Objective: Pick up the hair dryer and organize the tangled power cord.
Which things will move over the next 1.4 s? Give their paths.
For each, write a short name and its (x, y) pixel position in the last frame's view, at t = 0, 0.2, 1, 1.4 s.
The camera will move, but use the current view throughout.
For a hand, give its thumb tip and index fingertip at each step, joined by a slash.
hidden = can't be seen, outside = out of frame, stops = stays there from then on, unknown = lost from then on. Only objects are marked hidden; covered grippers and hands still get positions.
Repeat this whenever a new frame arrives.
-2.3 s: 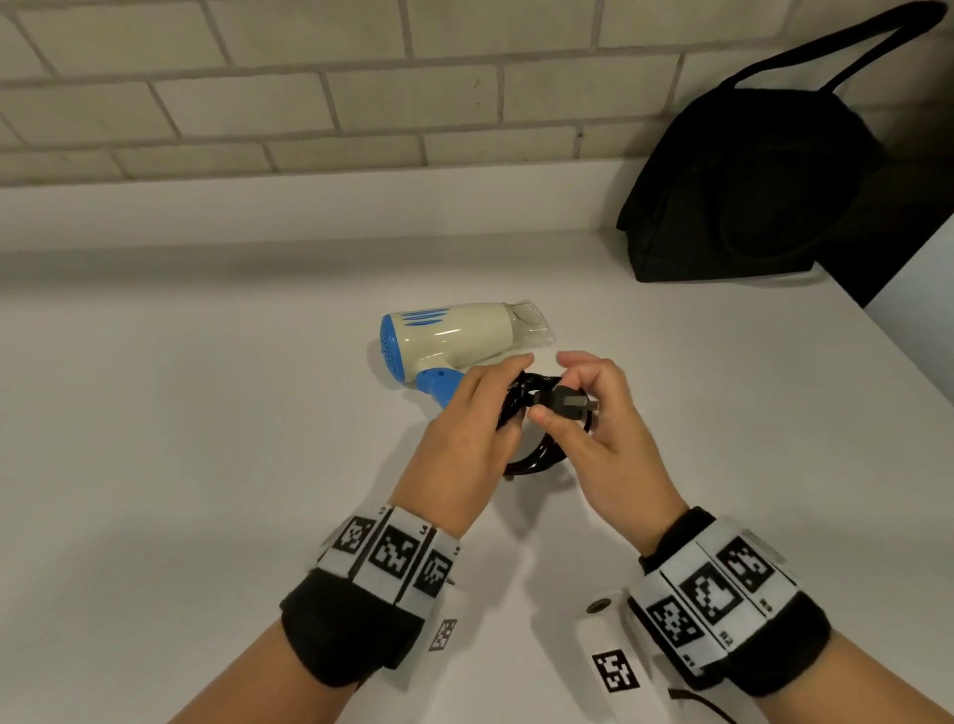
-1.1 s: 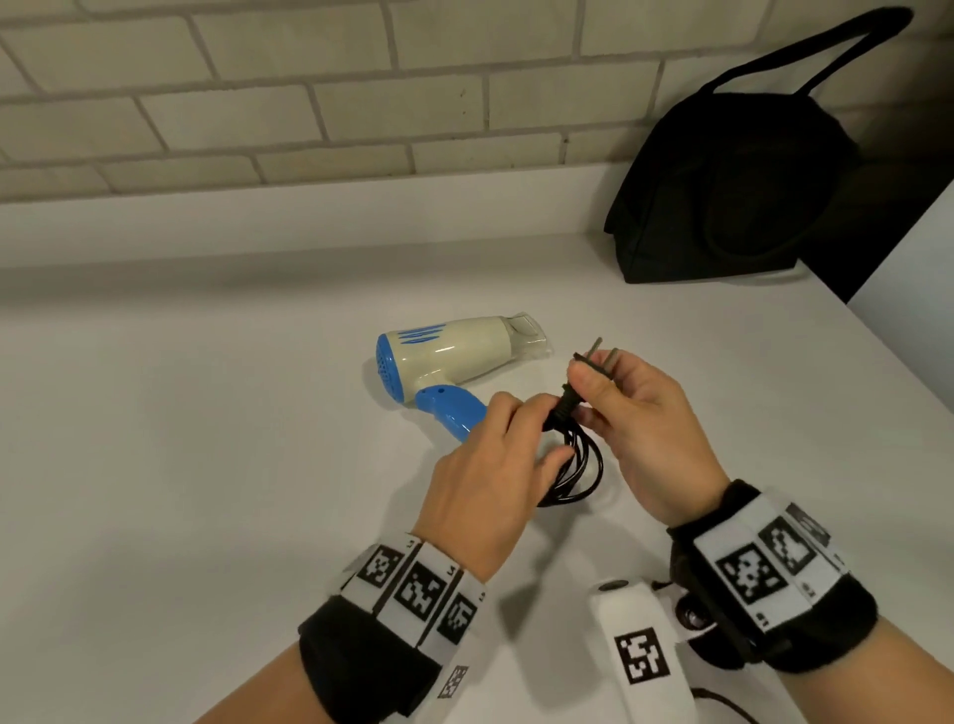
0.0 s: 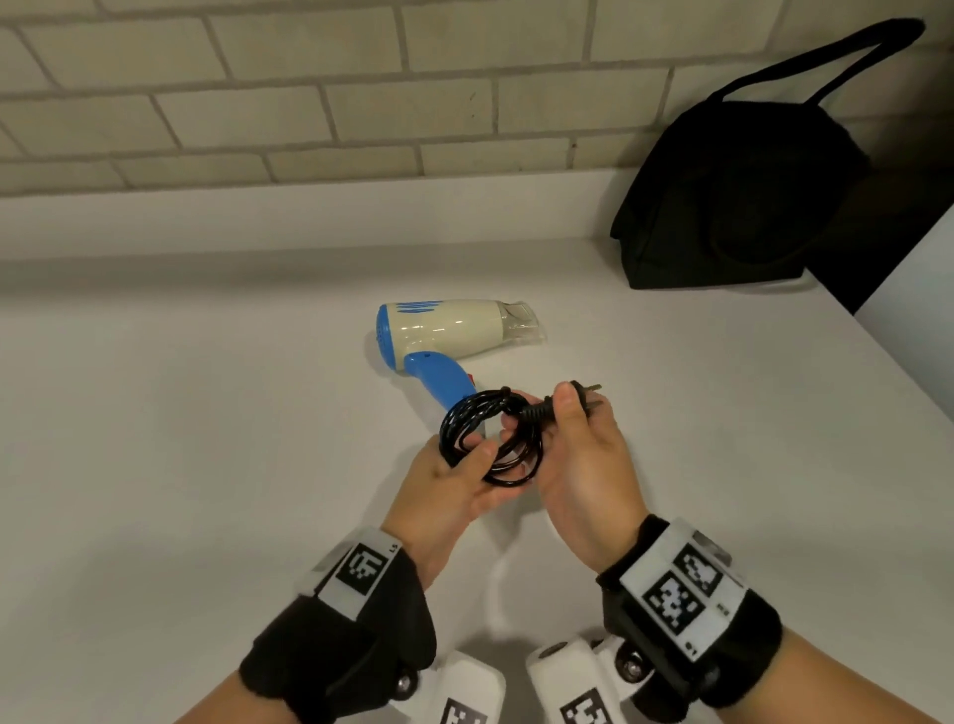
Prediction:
white and blue hair dryer with black cord: (444, 340) (446, 341) (444, 348) (446, 363)
left hand: (496, 437)/(518, 423) (500, 454)/(516, 446) (476, 388)/(509, 406) (467, 406)/(487, 432)
right hand: (559, 384)/(545, 395) (554, 394)/(543, 410) (491, 431)/(497, 432) (475, 449)/(477, 469)

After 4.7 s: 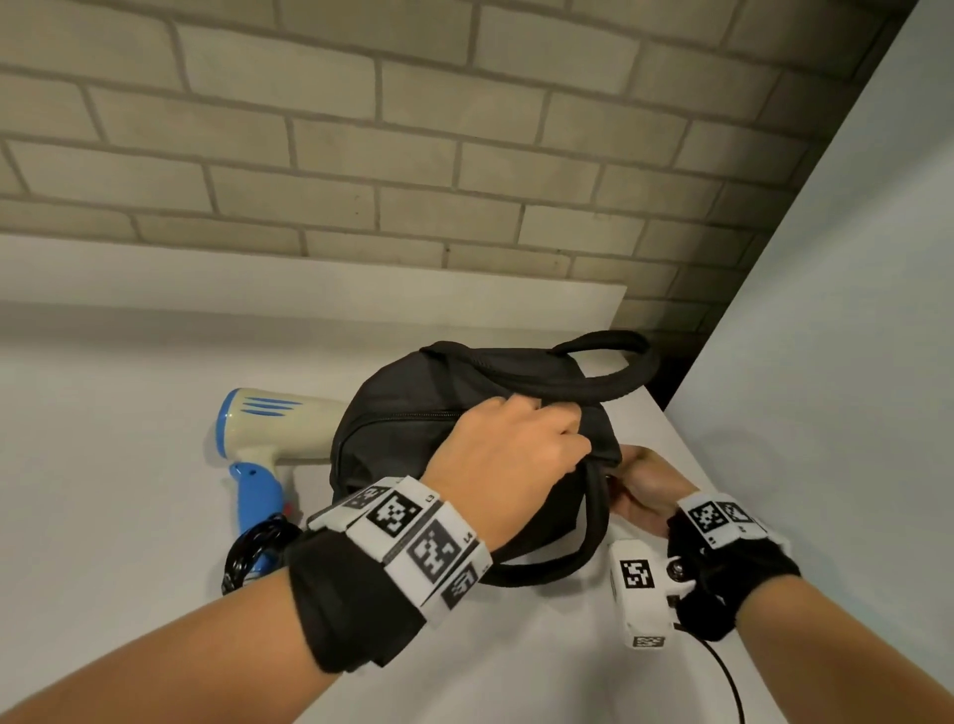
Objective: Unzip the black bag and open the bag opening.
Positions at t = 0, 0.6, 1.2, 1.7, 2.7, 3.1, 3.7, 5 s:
black zippered bag with handles: (470, 448) (472, 453) (493, 464) (497, 460) (488, 461) (475, 461) (484, 482) (526, 439)
left hand: (557, 483)/(567, 476) (546, 474)/(569, 466) (589, 438)/(590, 422) (564, 389)/(564, 390) (366, 404)/(366, 413) (344, 430)/(345, 439) (475, 389)/(538, 318) (497, 306)/(518, 285)
right hand: (591, 464)/(575, 462) (620, 438)/(619, 449) (573, 376)/(568, 385) (567, 388)/(565, 384) (531, 410)/(527, 414) (445, 392)/(447, 407) (466, 527)/(441, 427) (555, 486)/(534, 447)

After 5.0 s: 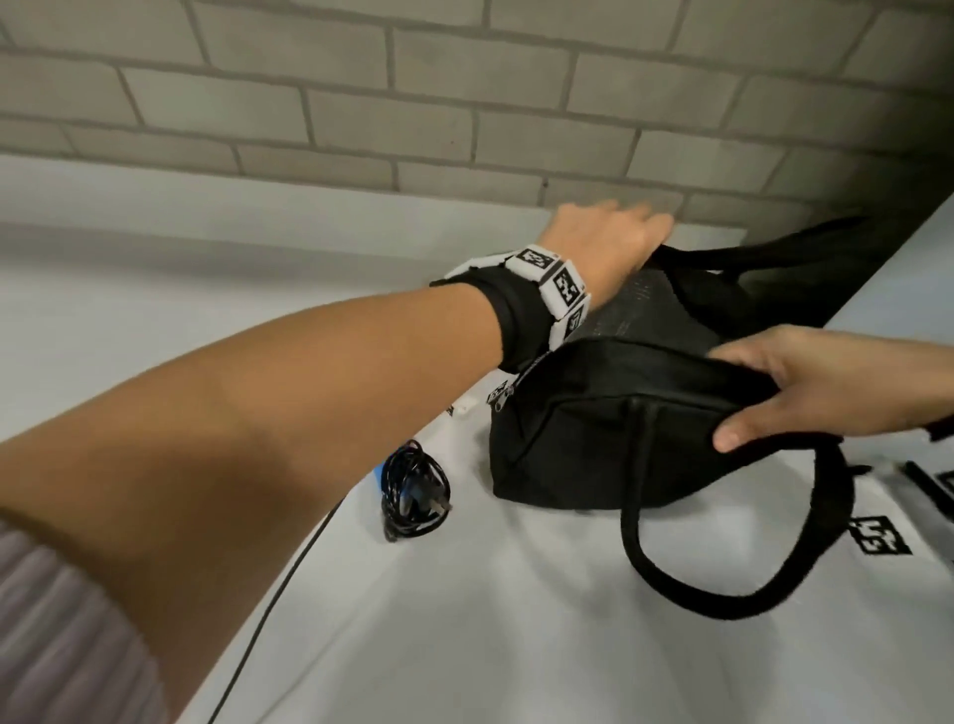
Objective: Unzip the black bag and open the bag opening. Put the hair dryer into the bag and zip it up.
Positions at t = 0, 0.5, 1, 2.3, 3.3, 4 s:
white and blue hair dryer with black cord: (402, 481) (402, 481) (402, 481) (355, 410) (286, 286) (818, 179)
black zippered bag with handles: (644, 396) (627, 386) (627, 386) (627, 386) (627, 386) (615, 442)
left hand: (628, 246)/(653, 222) (562, 216)/(553, 180) (393, 398)/(369, 430) (307, 408)/(378, 452) (281, 343)/(325, 378) (653, 391)/(638, 346)
right hand: (707, 451)/(678, 407) (697, 425)/(662, 351) (461, 508)/(434, 492) (350, 495)/(342, 458) (259, 443)/(284, 378) (819, 476)/(721, 374)

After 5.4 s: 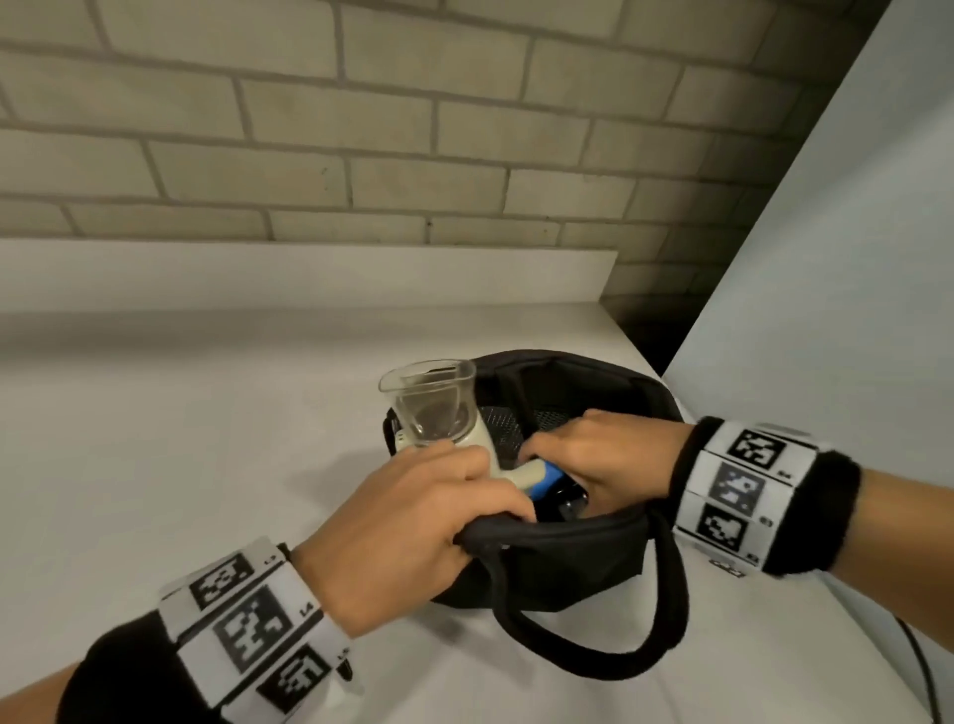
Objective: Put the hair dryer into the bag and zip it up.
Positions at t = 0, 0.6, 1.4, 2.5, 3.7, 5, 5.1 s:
white and blue hair dryer with black cord: (470, 448) (448, 428) (493, 397) (493, 397) (493, 397) hidden hidden
black zippered bag with handles: (552, 522) (537, 517) (550, 481) (536, 493) (531, 461) (497, 481) (496, 480)
left hand: (505, 530)/(544, 530) (484, 531)/(540, 491) (492, 489)/(482, 347) (463, 435)/(483, 398) (436, 376)/(473, 360) (354, 526)/(363, 530) (354, 525)/(361, 540)
right hand: (554, 504)/(515, 454) (560, 529)/(495, 479) (686, 418)/(675, 414) (599, 448)/(562, 337) (618, 431)/(579, 425) (561, 393)/(548, 387) (561, 390)/(540, 377)

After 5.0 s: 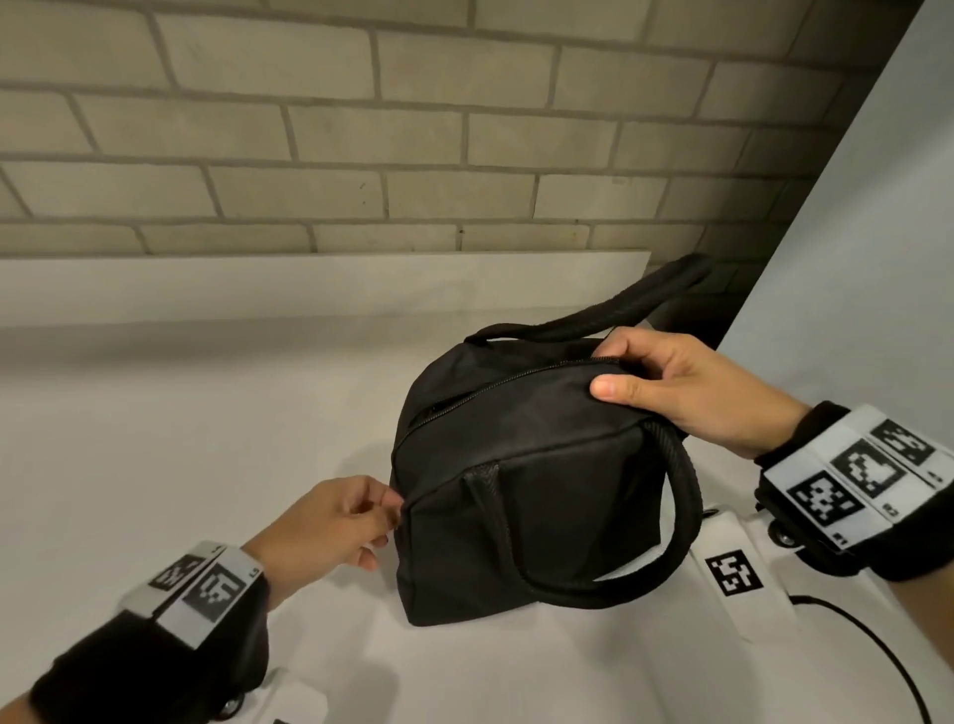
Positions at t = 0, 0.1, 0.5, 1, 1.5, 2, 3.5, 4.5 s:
black zippered bag with handles: (529, 475) (528, 474) (521, 474) (486, 529) (490, 525) (484, 522) (562, 475) (537, 512)
left hand: (393, 517)/(402, 520) (394, 516)/(399, 530) (398, 433)/(402, 475) (372, 423)/(351, 471) (397, 405)/(378, 453) (402, 467)/(410, 457) (548, 635)/(594, 517) (513, 505)/(552, 488)
right hand: (591, 387)/(578, 383) (590, 385)/(570, 373) (574, 384)/(562, 366) (346, 461)/(373, 425) (381, 424)/(388, 428) (393, 418)/(411, 441) (693, 398)/(698, 413) (664, 507)/(657, 511)

